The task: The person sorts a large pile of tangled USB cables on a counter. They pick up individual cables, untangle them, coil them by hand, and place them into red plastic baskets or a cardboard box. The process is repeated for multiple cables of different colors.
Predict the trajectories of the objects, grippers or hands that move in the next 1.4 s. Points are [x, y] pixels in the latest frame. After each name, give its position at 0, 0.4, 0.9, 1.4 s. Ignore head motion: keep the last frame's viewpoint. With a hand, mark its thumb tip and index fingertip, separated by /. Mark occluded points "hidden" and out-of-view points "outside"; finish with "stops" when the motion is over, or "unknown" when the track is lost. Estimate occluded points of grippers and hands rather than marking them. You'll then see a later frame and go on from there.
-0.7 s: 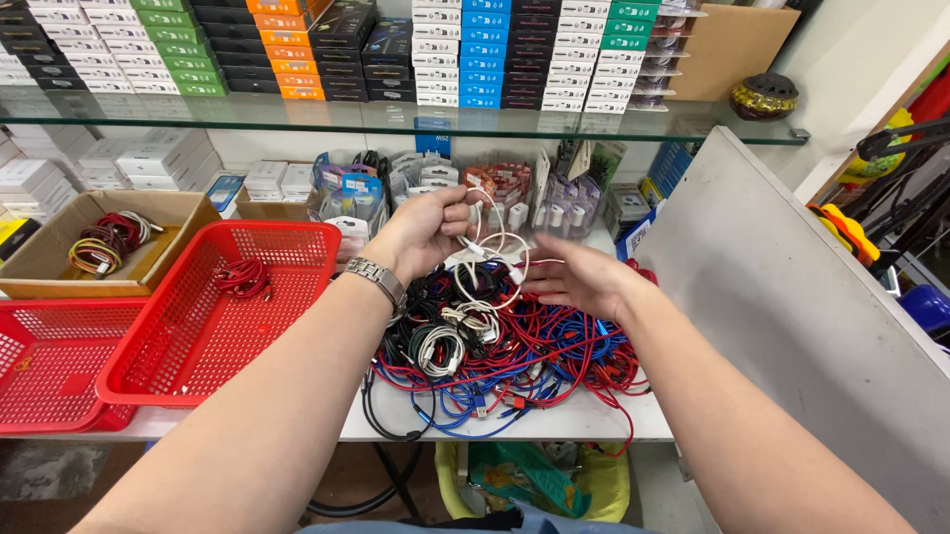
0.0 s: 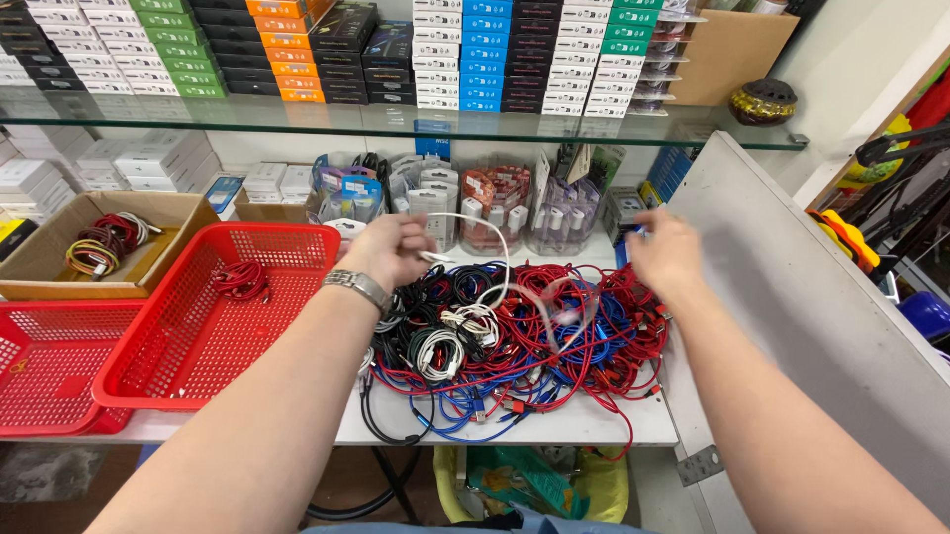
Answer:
white USB cable: [505, 264] [506, 227] [536, 272] [544, 270]
left hand: [408, 216]/[420, 216] [415, 152]/[423, 140] [500, 255]/[484, 252] [472, 280]/[469, 299]
right hand: [627, 236]/[635, 218] [525, 236]/[506, 240] [546, 239]/[529, 224] [602, 246]/[602, 249]

